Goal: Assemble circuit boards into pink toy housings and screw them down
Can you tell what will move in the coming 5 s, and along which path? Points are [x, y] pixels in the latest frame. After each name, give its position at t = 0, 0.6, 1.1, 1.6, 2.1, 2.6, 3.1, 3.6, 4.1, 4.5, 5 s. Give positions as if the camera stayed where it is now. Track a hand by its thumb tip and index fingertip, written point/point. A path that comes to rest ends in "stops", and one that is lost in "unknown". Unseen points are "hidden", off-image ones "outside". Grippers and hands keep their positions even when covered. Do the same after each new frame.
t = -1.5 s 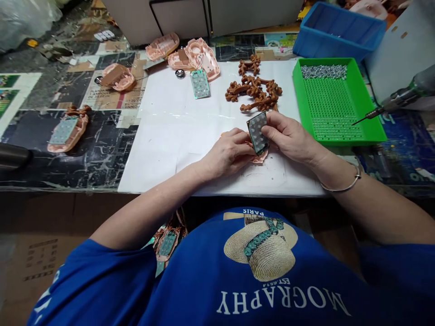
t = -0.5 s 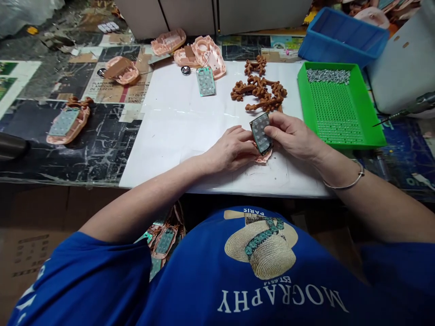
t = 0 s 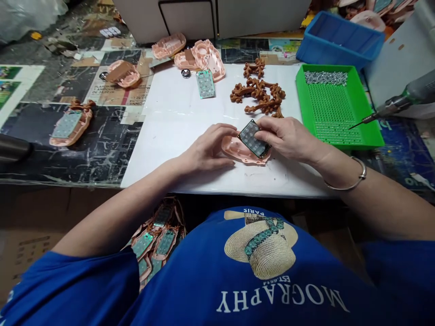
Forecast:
green circuit board: [254, 138] [251, 155] [251, 161] [251, 161] [253, 159] [250, 158] [265, 158] [275, 159] stops
pink toy housing: [245, 151] [247, 161] [247, 163] [247, 164] [250, 162] [249, 163] [265, 161] [276, 162] stops
gray electric screwdriver: [416, 92] [416, 92] [416, 92] [416, 92] [416, 92] [416, 92] [416, 92] outside outside outside outside
left hand: [236, 161]/[240, 137] [246, 172]/[240, 130] [249, 174]/[238, 130] [248, 175]/[239, 132] [248, 175]/[241, 135] [255, 171]/[254, 167] [258, 172]/[258, 167] [271, 169]/[267, 169] [271, 167]/[268, 169] [272, 168]/[268, 170] [272, 169]/[269, 174]
right hand: [255, 134]/[255, 137] [252, 162]/[243, 149] [254, 172]/[245, 154] [252, 171]/[245, 156] [250, 171]/[244, 155] [249, 170]/[246, 155] outside [419, 44]/outside [423, 40]/outside [418, 45]/[433, 43] outside

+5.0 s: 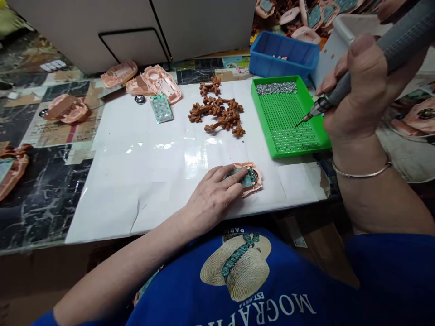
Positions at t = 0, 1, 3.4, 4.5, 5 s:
green circuit board: [243, 178] [247, 178] [242, 174] [240, 178] [215, 172]
pink toy housing: [245, 180] [248, 180] [244, 178] [242, 181] [214, 174]
gray electric screwdriver: [387, 53] [304, 108] hidden [293, 116] [327, 96]
left hand: [238, 189]/[238, 193] [239, 191]/[240, 192] [228, 193]/[228, 182] [228, 193]/[228, 184] [197, 194]/[196, 179]
right hand: [356, 38]/[374, 24] [252, 132]/[264, 114] [191, 176]/[200, 137] unknown

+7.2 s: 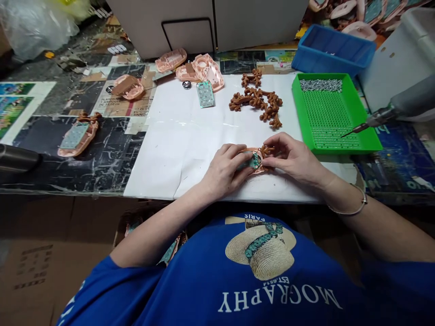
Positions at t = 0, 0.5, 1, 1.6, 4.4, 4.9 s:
green circuit board: [252, 161] [252, 162] [253, 162] [251, 162] outside [90, 141]
pink toy housing: [252, 162] [252, 163] [253, 163] [251, 163] outside [92, 143]
brown plastic antler piece: [270, 156] [268, 158] [271, 159] [269, 159] outside [96, 129]
left hand: [253, 169]/[253, 156] [253, 170]/[254, 157] [254, 170]/[254, 157] [257, 173]/[254, 158] [42, 189]/outside [120, 140]/[102, 129]

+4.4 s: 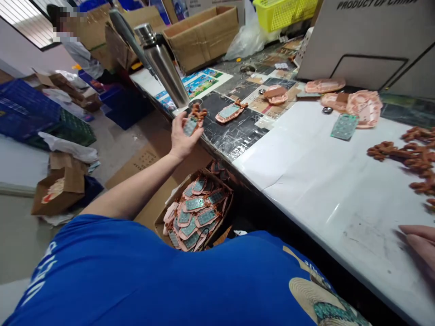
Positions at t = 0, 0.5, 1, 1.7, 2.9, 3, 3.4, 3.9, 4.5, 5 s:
green circuit board: [191, 125] [244, 120] stops
pink toy housing: [192, 127] [244, 121] [243, 123] stops
brown plastic antler piece: [198, 113] [252, 116] [254, 116] stops
pink toy housing: [277, 96] [277, 96] [276, 95] [358, 224] [358, 232] [354, 228] [354, 228] [354, 228] [354, 228] [362, 215]
green circuit board: [274, 92] [274, 92] [294, 132] [337, 214] [361, 239] [360, 240] [358, 232] [344, 214] [351, 193] [331, 181]
small round black speaker: [262, 91] [262, 91] [282, 121] [327, 183] [373, 259] [379, 269] [389, 266] [372, 244] [409, 256] [403, 239]
left hand: [201, 131]/[186, 113] [249, 126]/[244, 114] [289, 102]/[284, 105] [333, 238]/[330, 236] [398, 234]/[355, 228] [406, 225]/[388, 218] [403, 235]/[423, 221] [374, 208]/[386, 198] [388, 193]/[367, 182] [351, 187]/[333, 180]

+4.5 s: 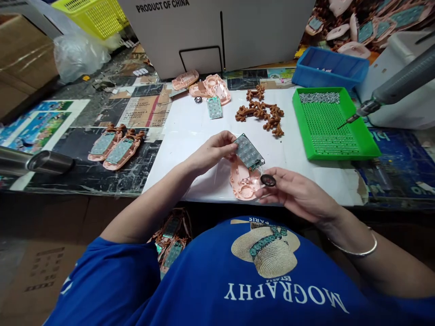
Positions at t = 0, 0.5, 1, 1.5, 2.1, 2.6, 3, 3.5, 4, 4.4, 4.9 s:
pink toy housing: [243, 179] [245, 170] [244, 170] [244, 169] [250, 168] [256, 172] [256, 175] [251, 170] stops
green circuit board: [248, 151] [235, 150] [233, 152] [237, 150] [264, 140] [278, 146] [279, 148] [276, 164] [280, 166] stops
small round black speaker: [268, 180] [267, 169] [258, 169] [258, 168] [262, 170] [263, 171] [261, 176] hidden hidden hidden hidden
left hand: [243, 148]/[236, 145] [228, 157]/[220, 157] [227, 160]/[219, 160] [228, 158]/[220, 157] [251, 166]/[238, 144] [259, 168]/[258, 168] [259, 168]/[257, 170] [254, 175]/[254, 176] stops
right hand: [267, 180]/[260, 180] [272, 168]/[267, 169] [260, 167]/[257, 167] [259, 168]/[253, 169] [265, 146]/[271, 153] [273, 151]/[276, 156] [274, 153]/[276, 156] [273, 169]/[275, 171] [277, 172]/[278, 174] [277, 172]/[279, 175] [277, 173]/[275, 172]

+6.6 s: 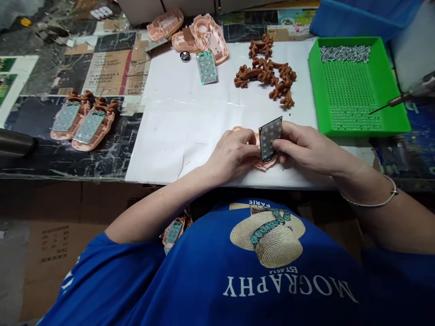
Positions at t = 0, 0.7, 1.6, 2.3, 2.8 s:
green circuit board: [271, 139] [255, 141] [257, 156] [256, 156] [262, 154]
left hand: [262, 159]/[265, 157] [244, 159]/[249, 117] [245, 170]/[243, 125] [244, 170]/[245, 128] [263, 166]/[256, 165]
right hand: [272, 144]/[272, 147] [259, 142]/[266, 146] [265, 162]/[254, 150] [263, 162]/[254, 151] [261, 164]/[253, 150]

